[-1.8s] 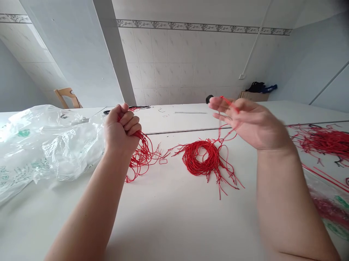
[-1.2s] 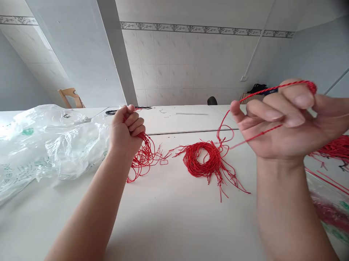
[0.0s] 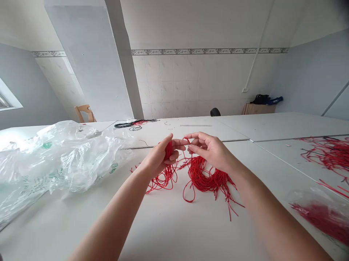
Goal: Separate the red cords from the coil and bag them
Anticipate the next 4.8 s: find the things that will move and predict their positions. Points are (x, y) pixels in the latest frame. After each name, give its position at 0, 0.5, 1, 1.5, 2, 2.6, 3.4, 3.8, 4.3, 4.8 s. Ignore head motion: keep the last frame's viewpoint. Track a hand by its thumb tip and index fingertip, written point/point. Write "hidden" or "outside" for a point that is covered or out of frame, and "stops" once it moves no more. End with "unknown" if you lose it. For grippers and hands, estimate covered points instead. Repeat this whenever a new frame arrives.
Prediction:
bunch of red cords: (165, 170) (166, 171) (162, 165) (150, 163) (126, 164) (143, 169) (165, 172) (153, 166) (149, 166) (144, 169)
single red cord: (188, 163) (187, 165) (177, 160) (173, 145) hidden hidden hidden hidden hidden hidden
single red cord: hidden hidden hidden hidden (218, 150) (207, 144) (187, 143) (178, 143) (171, 148) (176, 143)
left hand: (176, 133)/(186, 145) (179, 134)/(183, 150) (172, 130)/(174, 134) (151, 121)/(153, 122) (109, 115)/(102, 110) (140, 121)/(145, 115) (173, 131)/(172, 138) (149, 124)/(153, 121) (142, 119)/(143, 122) (137, 117)/(138, 116)
right hand: (187, 146)/(184, 141) (184, 152)/(180, 136) (193, 177)/(185, 166) (194, 151)/(199, 159) (218, 152)/(222, 157) (208, 139)/(208, 149) (200, 145)/(195, 138) (198, 152)/(200, 153) (186, 164)/(184, 157) (195, 154)/(192, 157)

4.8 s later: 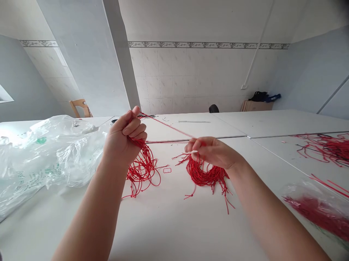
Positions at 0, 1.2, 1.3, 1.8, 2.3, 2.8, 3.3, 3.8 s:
bunch of red cords: (142, 164) (144, 164) (140, 162) (134, 165) (136, 165) (133, 164) (131, 164) (146, 168)
single red cord: (174, 138) (162, 152) (165, 149) (171, 142) (177, 138) (175, 143) (173, 141) (182, 147)
left hand: (134, 111)/(135, 109) (133, 110)/(132, 105) (121, 107)/(117, 98) (121, 108)/(119, 102) (126, 111)/(120, 97) (118, 109)/(112, 96) (115, 109)/(107, 91) (163, 122)/(165, 126)
right hand: (194, 149)/(190, 152) (164, 163)/(167, 165) (170, 160)/(169, 162) (179, 153)/(184, 149) (190, 129)/(186, 142) (183, 139)/(177, 146) (183, 141)/(178, 140) (184, 135)/(183, 137)

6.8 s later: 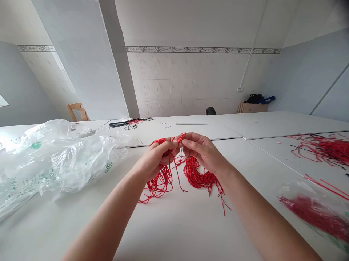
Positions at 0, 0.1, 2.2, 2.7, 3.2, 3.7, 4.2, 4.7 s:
bunch of red cords: (160, 173) (161, 172) (155, 169) (156, 169) (157, 167) (157, 168) (159, 165) (158, 164)
left hand: (178, 144)/(172, 151) (178, 145)/(172, 152) (161, 142)/(164, 129) (157, 134)/(167, 129) (162, 140)/(168, 129) (159, 132)/(174, 131) (164, 135)/(175, 132) (167, 135)/(177, 135)

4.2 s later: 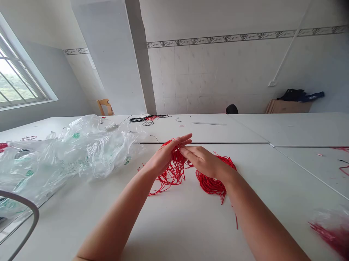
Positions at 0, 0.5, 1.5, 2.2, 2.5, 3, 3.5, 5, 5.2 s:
bunch of red cords: (173, 166) (172, 165) (169, 169) (166, 166) (168, 167) (169, 168) (166, 166) (166, 169) (166, 170)
bunch of sorted red cords: hidden hidden hidden (211, 157) (202, 166) (199, 167) (203, 159) (198, 175) (198, 176)
left hand: (180, 137)/(191, 134) (182, 138)/(193, 138) (176, 135)/(191, 137) (166, 127)/(185, 132) (168, 127)/(188, 131) (170, 129)/(189, 133) (167, 129)/(184, 130) (171, 132)/(187, 135) (172, 133)/(188, 134)
right hand: (179, 148)/(186, 162) (181, 151)/(186, 160) (177, 156)/(181, 158) (238, 114)/(203, 114) (185, 140)/(184, 146) (177, 150)/(179, 154) (218, 119)/(216, 125) (175, 151)/(177, 154) (179, 147)/(180, 152)

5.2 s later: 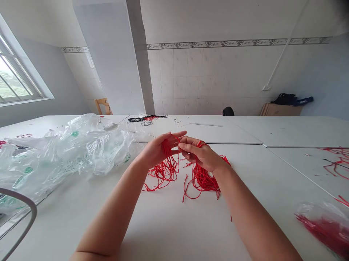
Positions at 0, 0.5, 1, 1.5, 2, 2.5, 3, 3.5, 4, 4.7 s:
bunch of red cords: (166, 166) (164, 167) (161, 169) (160, 162) (163, 164) (163, 165) (161, 160) (145, 160) (166, 164) (166, 165)
bunch of sorted red cords: (196, 171) (193, 174) (190, 176) (204, 164) (194, 176) (193, 173) (200, 162) (221, 156) (194, 176) (194, 177)
left hand: (172, 132)/(186, 133) (177, 139)/(190, 141) (183, 147)/(192, 158) (166, 129)/(181, 134) (168, 130)/(184, 134) (169, 131)/(185, 136) (159, 124)/(175, 127) (135, 122)/(136, 116) (170, 131)/(188, 135) (171, 132)/(187, 137)
right hand: (179, 145)/(179, 150) (172, 163)/(174, 161) (172, 171)/(169, 180) (230, 122)/(212, 134) (169, 157)/(171, 157) (176, 145)/(176, 149) (220, 116)/(198, 116) (257, 106)/(231, 107) (170, 149)/(171, 153) (170, 152)/(173, 155)

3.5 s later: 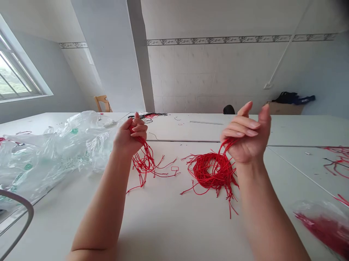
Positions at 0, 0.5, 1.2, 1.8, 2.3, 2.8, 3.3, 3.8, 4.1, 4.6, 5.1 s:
bunch of red cords: (145, 158) (165, 162) (165, 163) (166, 162) (155, 157) (161, 160) (163, 162) (161, 163) (159, 160) (163, 160) (164, 161)
bunch of sorted red cords: (221, 154) (194, 174) (194, 175) (194, 173) (195, 163) (194, 171) (193, 173) (192, 169) (200, 162) (194, 171) (191, 174)
left hand: (135, 119)/(135, 113) (170, 128)/(188, 132) (170, 130)/(187, 135) (172, 131)/(187, 136) (154, 120)/(169, 121) (164, 123)/(183, 127) (167, 127)/(186, 132) (167, 126)/(186, 132) (163, 123)/(184, 126) (163, 122)/(183, 123) (166, 125)/(185, 127)
right hand: (260, 103)/(233, 105) (170, 147)/(170, 150) (170, 150)/(173, 153) (173, 146)/(175, 151) (207, 119)/(203, 128) (172, 143)/(174, 148) (170, 149)/(174, 155) (184, 137)/(186, 142) (212, 120)/(210, 128) (178, 140)/(179, 146) (167, 151)/(171, 155)

